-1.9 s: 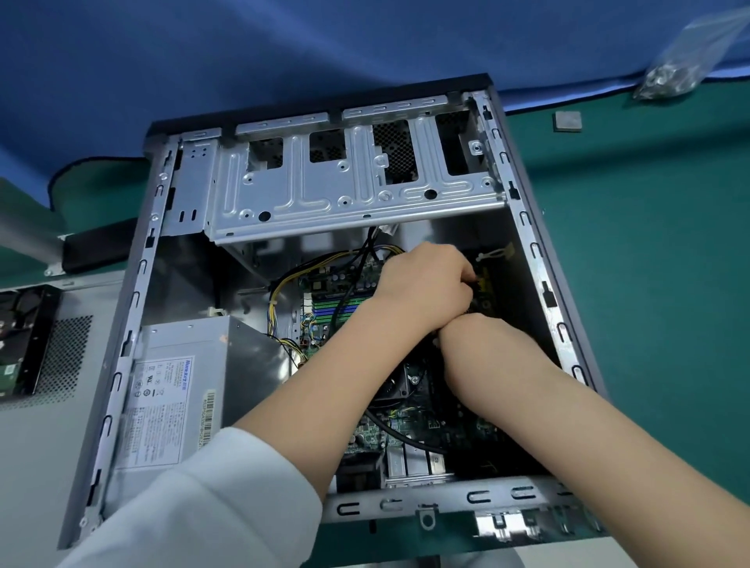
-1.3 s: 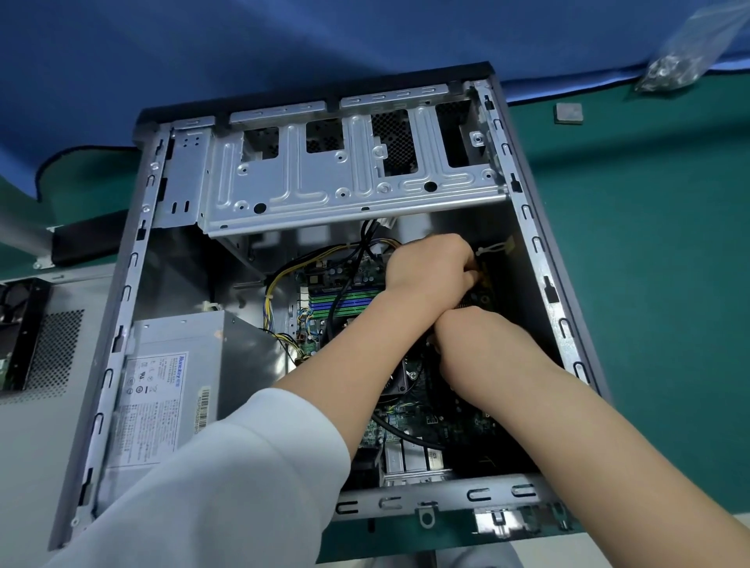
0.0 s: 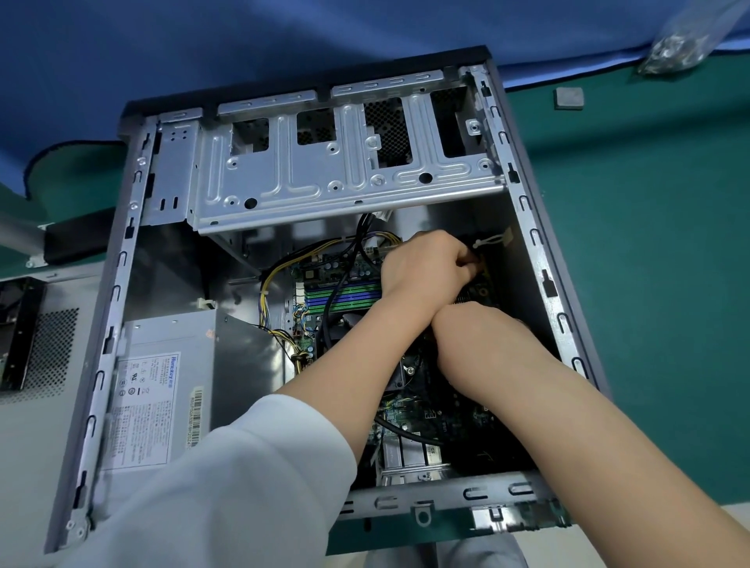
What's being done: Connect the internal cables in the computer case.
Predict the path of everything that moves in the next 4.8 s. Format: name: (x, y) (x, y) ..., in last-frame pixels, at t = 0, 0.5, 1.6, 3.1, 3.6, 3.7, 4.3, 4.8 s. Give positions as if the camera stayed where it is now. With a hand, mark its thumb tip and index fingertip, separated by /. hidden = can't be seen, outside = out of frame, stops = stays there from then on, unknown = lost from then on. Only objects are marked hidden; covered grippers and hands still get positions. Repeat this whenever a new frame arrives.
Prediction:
black cable with yellow connector: (472, 281) (471, 281) (448, 291) hidden hidden hidden hidden hidden
left hand: (478, 257)/(472, 258) (481, 256)/(475, 257) (479, 260)/(456, 256) (476, 256)/(463, 258) (499, 271)/(471, 260) (498, 272)/(475, 263) (492, 270)/(478, 261) (487, 266)/(476, 258)
right hand: (452, 329)/(441, 328) (451, 329)/(440, 330) (440, 330)/(438, 333) (441, 335)/(429, 340) (448, 340)/(435, 345) stops

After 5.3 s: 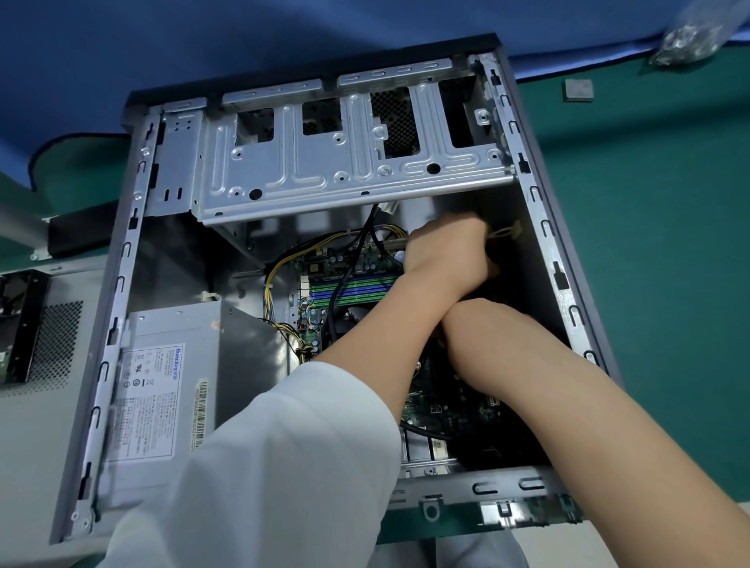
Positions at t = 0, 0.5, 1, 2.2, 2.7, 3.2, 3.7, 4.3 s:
black cable with yellow connector: hidden hidden hidden hidden (464, 349) (465, 350) (462, 341) (460, 323)
left hand: (494, 260)/(481, 253) (496, 260)/(482, 250) (498, 263)/(480, 253) (467, 260)/(465, 267) (490, 252)/(469, 263) (494, 246)/(480, 256) (490, 243)/(470, 246) (490, 243)/(468, 250)
right hand: (457, 338)/(450, 345) (456, 336)/(445, 340) (456, 337)/(444, 341) (488, 300)/(472, 287) (529, 220)/(539, 169) (528, 221)/(536, 172) (526, 222)/(532, 170) (527, 241)/(532, 175)

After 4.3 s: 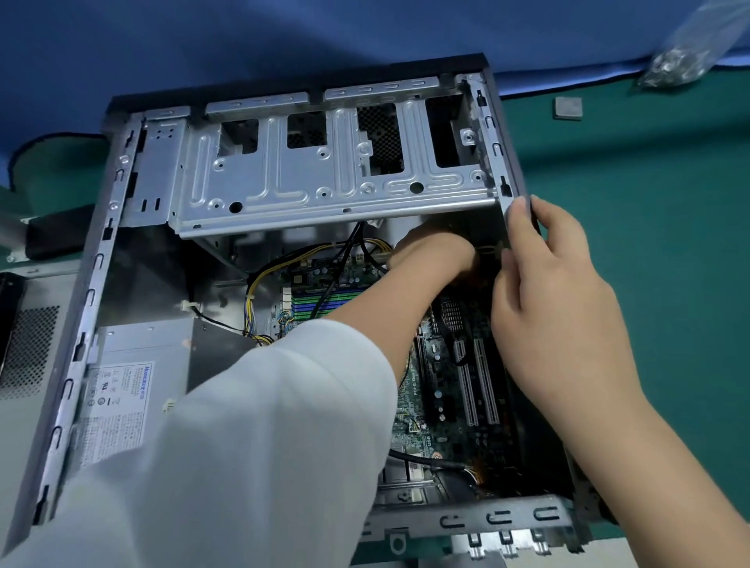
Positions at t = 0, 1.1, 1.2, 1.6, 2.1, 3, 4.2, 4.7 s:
black cable with yellow connector: (443, 340) (449, 348) (449, 348) (446, 346) (448, 364) (453, 361) hidden hidden

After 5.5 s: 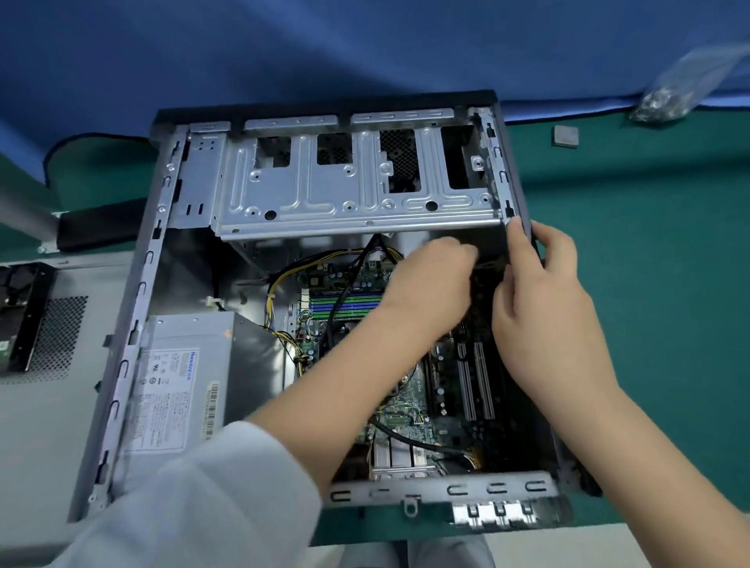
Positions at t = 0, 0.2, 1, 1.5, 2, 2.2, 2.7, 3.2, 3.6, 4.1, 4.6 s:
black cable with orange connector: (382, 429) (357, 411) (430, 374) (446, 395) (507, 338) (496, 301) (409, 344) (418, 346) (419, 327) (431, 282) (437, 266)
left hand: (459, 269)/(464, 266) (382, 278)/(392, 253) (385, 291)/(383, 293) (385, 319)/(389, 323) (379, 321)/(427, 274) (370, 324)/(407, 257) (366, 290)/(395, 265) (411, 278)/(403, 280) (430, 291)/(420, 292) (421, 300)/(426, 288) (447, 371)/(433, 272)
right hand: (508, 278)/(515, 219) (507, 281)/(513, 217) (488, 266)/(478, 252) (435, 416)/(405, 363) (507, 349)/(495, 337) (516, 338)/(451, 312) (410, 374)/(408, 392) (423, 352)/(412, 350) (415, 340)/(404, 344) (437, 259)/(444, 269) (460, 258)/(455, 251)

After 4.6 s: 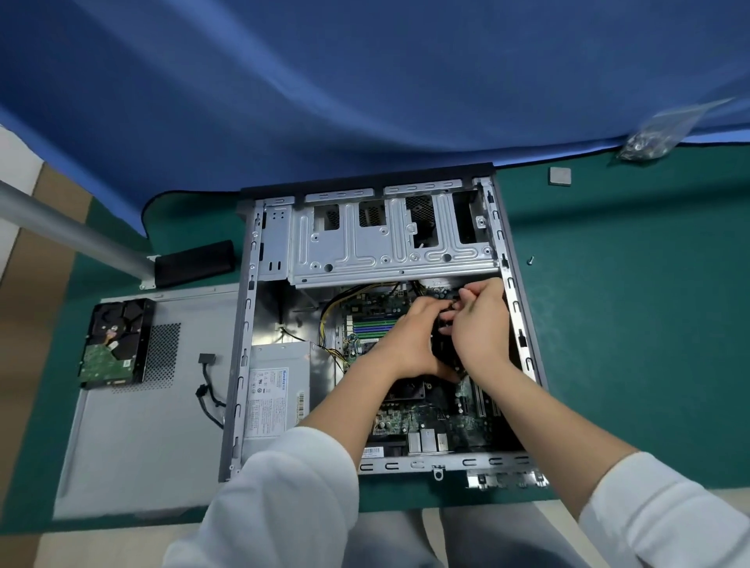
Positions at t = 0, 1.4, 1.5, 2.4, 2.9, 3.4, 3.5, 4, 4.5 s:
black cable with orange connector: (451, 307) (485, 281) (487, 291) (438, 345) (471, 360) (476, 368) (476, 371) (476, 361) (482, 351)
left hand: (461, 381)/(449, 302) (453, 338)/(443, 309) (450, 329)/(441, 307) (446, 327)/(457, 320) (478, 320)/(483, 317) (465, 312)/(467, 299) (465, 317)/(462, 296) (490, 317)/(498, 311) (474, 302)/(477, 311)
right hand: (469, 295)/(464, 292) (532, 229)/(527, 229) (538, 225)/(532, 225) (476, 362)/(447, 319) (473, 372)/(476, 358) (473, 369)/(477, 364) (473, 370)/(478, 365) (465, 352)/(480, 360) (472, 340)/(481, 347)

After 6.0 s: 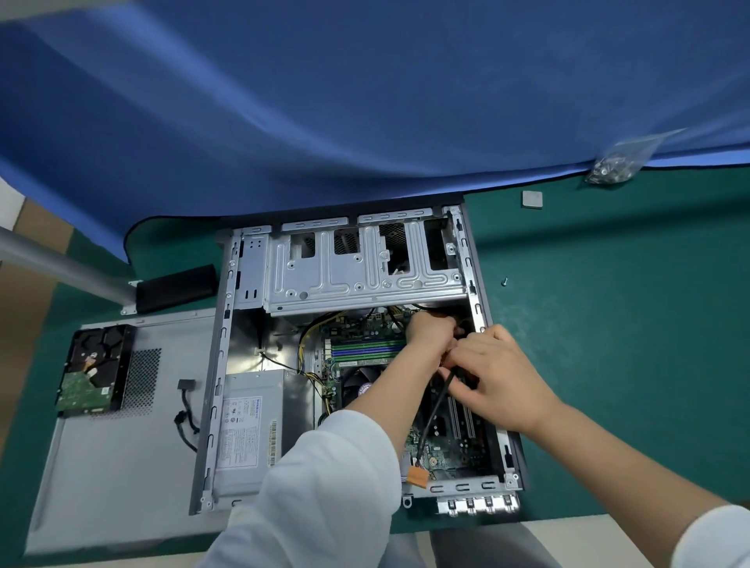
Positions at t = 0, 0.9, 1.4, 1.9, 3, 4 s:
black cable with orange connector: (452, 375) (436, 368) (420, 368) (405, 371) (485, 335) (485, 335)
left hand: (448, 325)/(456, 329) (411, 361)/(421, 367) (365, 358)/(375, 350) (374, 373)/(378, 363) (287, 363)/(285, 380) (288, 363)/(287, 377)
right hand: (440, 371)/(452, 373) (424, 381)/(420, 366) (401, 386)/(393, 362) (396, 377)/(393, 383) (478, 422)/(471, 423) (468, 420)/(472, 426)

